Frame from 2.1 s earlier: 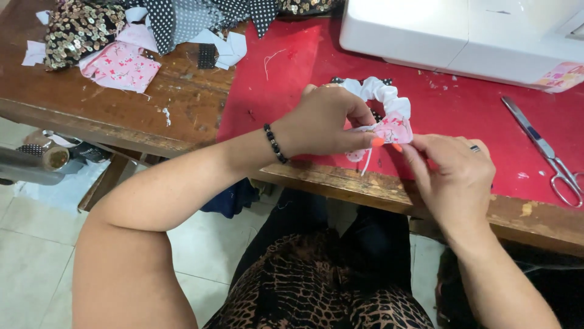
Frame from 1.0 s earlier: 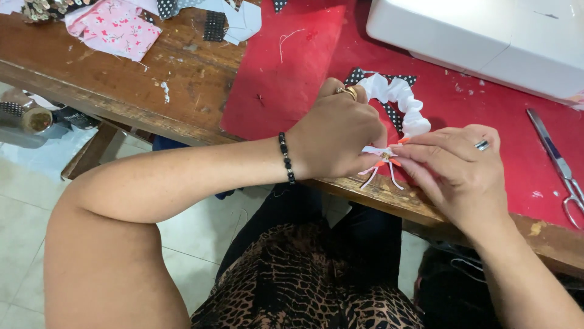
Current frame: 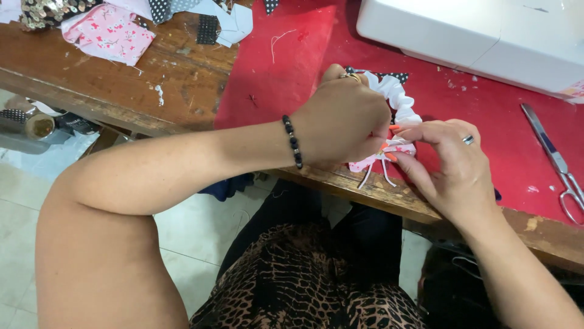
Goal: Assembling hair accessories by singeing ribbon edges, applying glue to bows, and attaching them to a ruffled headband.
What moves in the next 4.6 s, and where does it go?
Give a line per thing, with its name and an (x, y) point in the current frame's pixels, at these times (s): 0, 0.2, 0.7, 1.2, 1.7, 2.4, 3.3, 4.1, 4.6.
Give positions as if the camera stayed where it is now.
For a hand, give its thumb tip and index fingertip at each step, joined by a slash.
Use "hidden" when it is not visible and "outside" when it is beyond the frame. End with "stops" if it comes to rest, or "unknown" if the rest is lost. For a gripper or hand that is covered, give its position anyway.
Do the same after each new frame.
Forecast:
white ruffled headband with pink bow: (387, 121) (385, 121) (377, 126) (377, 126) (381, 119) (386, 121) (390, 121) (368, 120) (372, 121)
left hand: (364, 124)/(353, 143) (368, 124)/(361, 138) (372, 131)/(365, 130) (375, 137)/(371, 133) (375, 150)/(353, 143) (376, 152)/(356, 146) (381, 148)/(366, 139) (362, 157)/(339, 162) (358, 163)/(351, 141)
right hand: (395, 155)/(408, 135) (394, 154)/(409, 137) (392, 152)/(408, 137) (391, 154)/(406, 140) (392, 152)/(405, 133) (406, 157)/(414, 131) (447, 175)/(449, 159) (420, 141)/(424, 136) (442, 143)/(448, 139)

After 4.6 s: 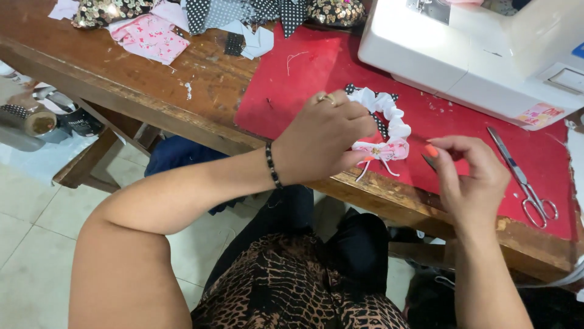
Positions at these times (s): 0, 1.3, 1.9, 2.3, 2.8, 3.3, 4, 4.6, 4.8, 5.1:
white ruffled headband with pink bow: (374, 124) (297, 22) (373, 71) (407, 104) (465, 120) (436, 95) (388, 87) (405, 102) (407, 101) (406, 106)
large silver scissors: (520, 176) (520, 176) (520, 176) (520, 176) (520, 176) (520, 176) (578, 150) (574, 152) stops
left hand: (360, 161)/(356, 139) outside (368, 62)/(365, 46) (423, 85)/(418, 81) (465, 115)/(462, 107) (459, 75)/(444, 79) (415, 67)/(409, 69) (431, 92)/(400, 103) stops
right hand: (430, 147)/(434, 144) (445, 173)/(450, 164) (412, 109)/(470, 88) (541, 156)/(520, 159) (573, 230)/(576, 212) (529, 206)/(530, 189) (539, 208)/outside (535, 209)/outside (532, 210)/outside (531, 211)/outside

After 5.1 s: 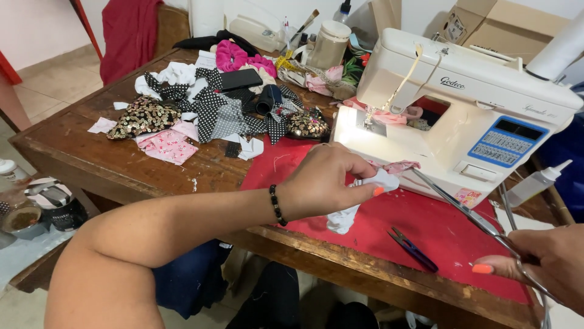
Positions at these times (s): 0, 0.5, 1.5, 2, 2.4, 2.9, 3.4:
white ruffled headband with pink bow: (363, 194) (364, 189) (369, 183) (300, 198) (294, 195) (297, 194) (303, 197)
large silver scissors: (482, 223) (493, 234) (476, 261) (387, 225) stops
left hand: (377, 186)/(361, 192) (376, 186)/(365, 188) (358, 181)/(364, 176) (282, 190)/(281, 201) (288, 201)/(269, 210) (279, 203)/(276, 217) (297, 215)/(284, 212)
right hand: (482, 276)/(541, 268) (491, 291)/(518, 271) (497, 300)/(511, 299) (411, 257)/(404, 244) (296, 223)/(297, 209) (299, 214)/(305, 217) (318, 219)/(321, 201)

